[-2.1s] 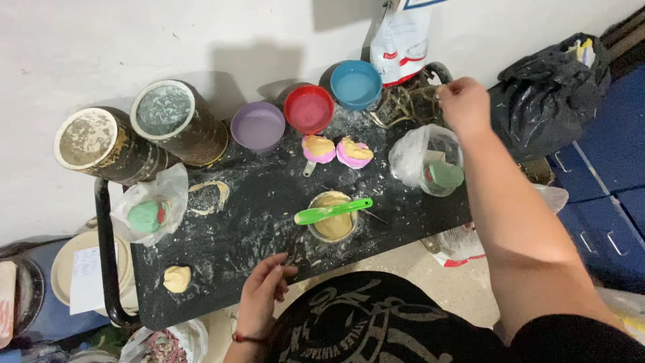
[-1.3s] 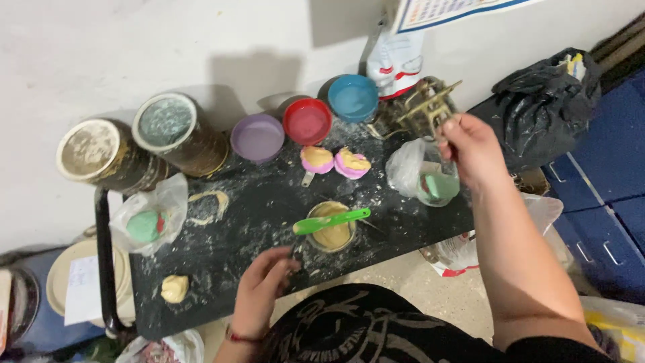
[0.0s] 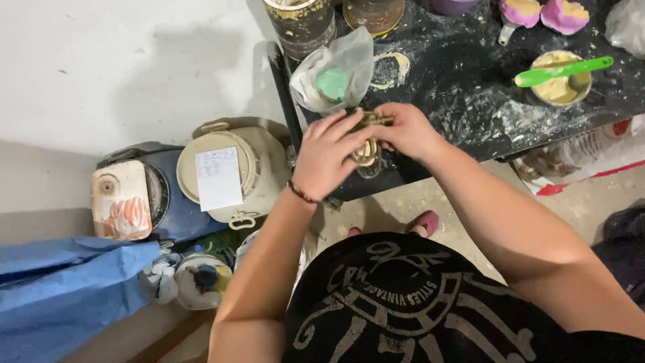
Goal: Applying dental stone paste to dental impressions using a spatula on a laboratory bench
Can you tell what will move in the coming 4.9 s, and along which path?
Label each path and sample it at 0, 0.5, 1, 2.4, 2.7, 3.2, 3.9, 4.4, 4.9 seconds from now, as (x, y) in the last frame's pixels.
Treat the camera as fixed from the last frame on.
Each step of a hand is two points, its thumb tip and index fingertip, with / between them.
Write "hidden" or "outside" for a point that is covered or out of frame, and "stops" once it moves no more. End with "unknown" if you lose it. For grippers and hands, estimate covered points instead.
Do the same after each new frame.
brass dental articulator: (369, 133) (364, 126) (365, 134) (358, 126) stops
green spatula: (564, 71) (564, 71) (564, 71) (446, 144) (397, 163) (354, 171) (377, 146) (377, 144) (377, 176)
left hand: (361, 156)/(376, 126) (357, 113)/(366, 99) (360, 125)/(368, 108) (361, 218)/(364, 206) (368, 234)/(378, 225) (359, 245)/(370, 237) (357, 247)/(365, 240) (355, 243)/(365, 237) (360, 236)/(369, 229)
right hand: (367, 129)/(370, 124) (360, 122)/(359, 107) (362, 130)/(365, 111) (460, 179)/(462, 168) (404, 190)/(407, 167) (372, 204)/(361, 178) (404, 156)/(391, 149) (416, 144)/(400, 143) (410, 179)/(393, 173)

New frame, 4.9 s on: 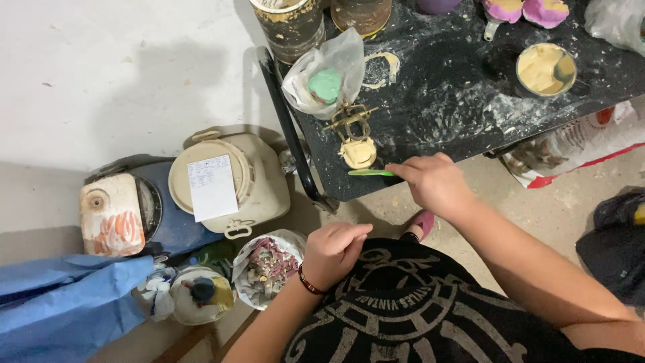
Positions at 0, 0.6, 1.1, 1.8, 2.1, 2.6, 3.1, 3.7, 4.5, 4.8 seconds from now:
green spatula: (374, 172) (385, 153) (569, 97) (544, 61) (563, 71) stops
green dental cast with red wax: (324, 86) (324, 86) (324, 86) (324, 86) (324, 86) (323, 91) (317, 93) (339, 60) (408, 152) (417, 192)
translucent plastic bag: (326, 72) (326, 72) (326, 72) (326, 72) (326, 72) (325, 65) (324, 67) (310, 81) (321, 87) (321, 87)
left hand: (363, 232)/(371, 225) (368, 228)/(379, 221) (383, 223)/(390, 217) (397, 189)/(403, 182) (314, 113)/(310, 106) (318, 83)/(297, 84) (307, 89)/(293, 83) (313, 94)/(300, 87) (427, 176)/(388, 127) (430, 215)/(398, 161)
right hand: (408, 173)/(391, 169) (425, 156)/(407, 152) (578, 112)/(575, 88) (592, 67)/(578, 46) (411, 85)/(402, 75) (322, 81)/(333, 80) (315, 94)/(330, 75) (340, 27)/(339, 49) (445, 169)/(408, 106) (437, 207)/(433, 157)

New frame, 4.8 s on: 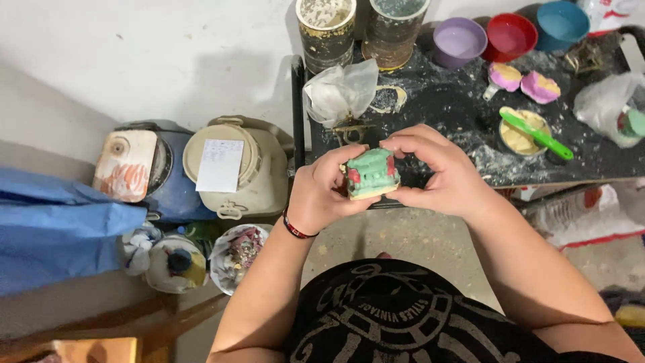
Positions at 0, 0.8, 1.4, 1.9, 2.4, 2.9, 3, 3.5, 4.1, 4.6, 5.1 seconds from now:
green dental cast with red wax: (371, 173) (346, 230) (350, 157) stops
left hand: (375, 194)/(361, 144) (348, 248)/(350, 209) (340, 173)/(345, 146) (340, 171)/(347, 150) (336, 167)/(346, 154) (343, 154)/(327, 141) (345, 156)/(327, 140) (348, 158)/(329, 143) stops
right hand: (385, 191)/(386, 144) (361, 246)/(367, 212) (362, 166)/(359, 144) (360, 167)/(361, 146) (366, 164)/(362, 149) (373, 153)/(377, 140) (370, 152)/(377, 139) (366, 148)/(372, 148) (364, 149)/(369, 147) (364, 156)/(371, 146) (364, 156)/(371, 146)

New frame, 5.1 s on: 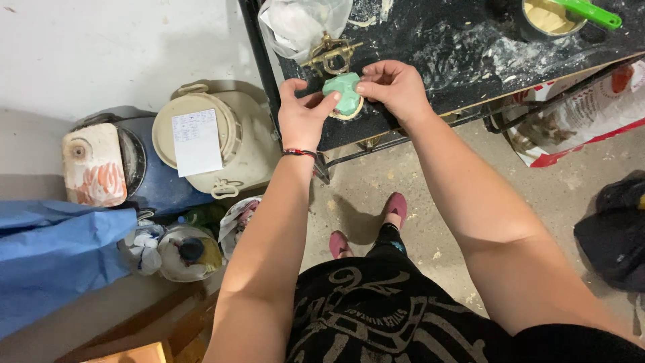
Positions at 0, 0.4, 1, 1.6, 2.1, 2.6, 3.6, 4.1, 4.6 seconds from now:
green spatula: (582, 9) (582, 9) (582, 9) (582, 9) (582, 9) (582, 9) (582, 9) outside (554, 7)
left hand: (337, 95)/(307, 89) (331, 96)/(303, 89) (330, 97)/(302, 92) (330, 98)/(302, 93) (332, 99)/(303, 94) (332, 98)/(305, 94) (332, 97)/(304, 91) (302, 152)/(279, 150) (332, 157)/(307, 135)
right hand: (357, 89)/(363, 74) (365, 71)/(372, 64) (345, 65)/(360, 61) (346, 78)/(362, 68) (363, 83)/(363, 72) (359, 88)/(361, 74) (358, 88)/(363, 71) (598, 34)/outside (572, 36)/(584, 52)

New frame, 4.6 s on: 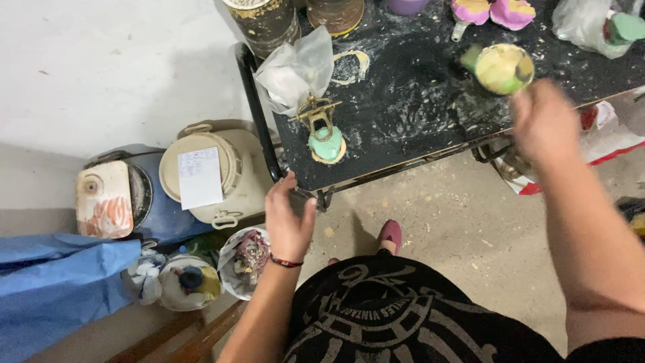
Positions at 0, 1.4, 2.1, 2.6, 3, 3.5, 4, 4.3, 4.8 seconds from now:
green spatula: (494, 74) (357, 169) (366, 144) (340, 141) (334, 145) (341, 136) (347, 133) (428, 79) (547, 60)
left hand: (313, 198)/(292, 179) (325, 222)/(320, 208) (334, 225)/(328, 209) (342, 228)/(336, 212) (344, 229)/(339, 214) (347, 230)/(342, 215) (348, 228)/(344, 213) (367, 218)/(362, 203) (482, 141)/(472, 128)
right hand: (515, 94)/(529, 106) (384, 186)/(377, 172) (392, 173)/(384, 153) (392, 151)/(373, 139) (388, 145)/(367, 135) (395, 132)/(372, 121) (395, 132)/(375, 125) (452, 107)/(447, 100) (558, 68)/(556, 56)

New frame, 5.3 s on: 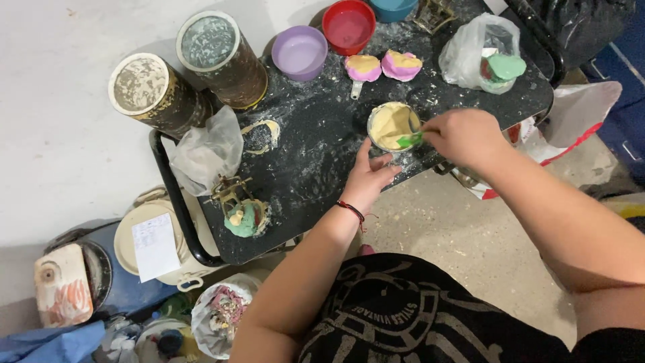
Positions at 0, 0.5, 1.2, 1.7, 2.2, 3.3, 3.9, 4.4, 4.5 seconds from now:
green spatula: (410, 138) (403, 142) (258, 206) (241, 213) (255, 203) (253, 198) (243, 197) (246, 204) (241, 208)
left hand: (399, 169)/(368, 143) (385, 198)/(371, 173) (256, 298)/(259, 275) (248, 302)/(252, 280) (247, 301)/(251, 280) (244, 301)/(249, 282) (245, 303)/(249, 284) (240, 306)/(246, 286) (239, 307)/(246, 286)
right hand: (425, 133)/(428, 132) (421, 147)/(418, 150) (270, 200)/(266, 197) (264, 206)/(253, 206) (279, 197)/(272, 196) (270, 191)/(263, 190) (262, 188)/(255, 186) (263, 195)/(259, 194) (259, 198)/(254, 198)

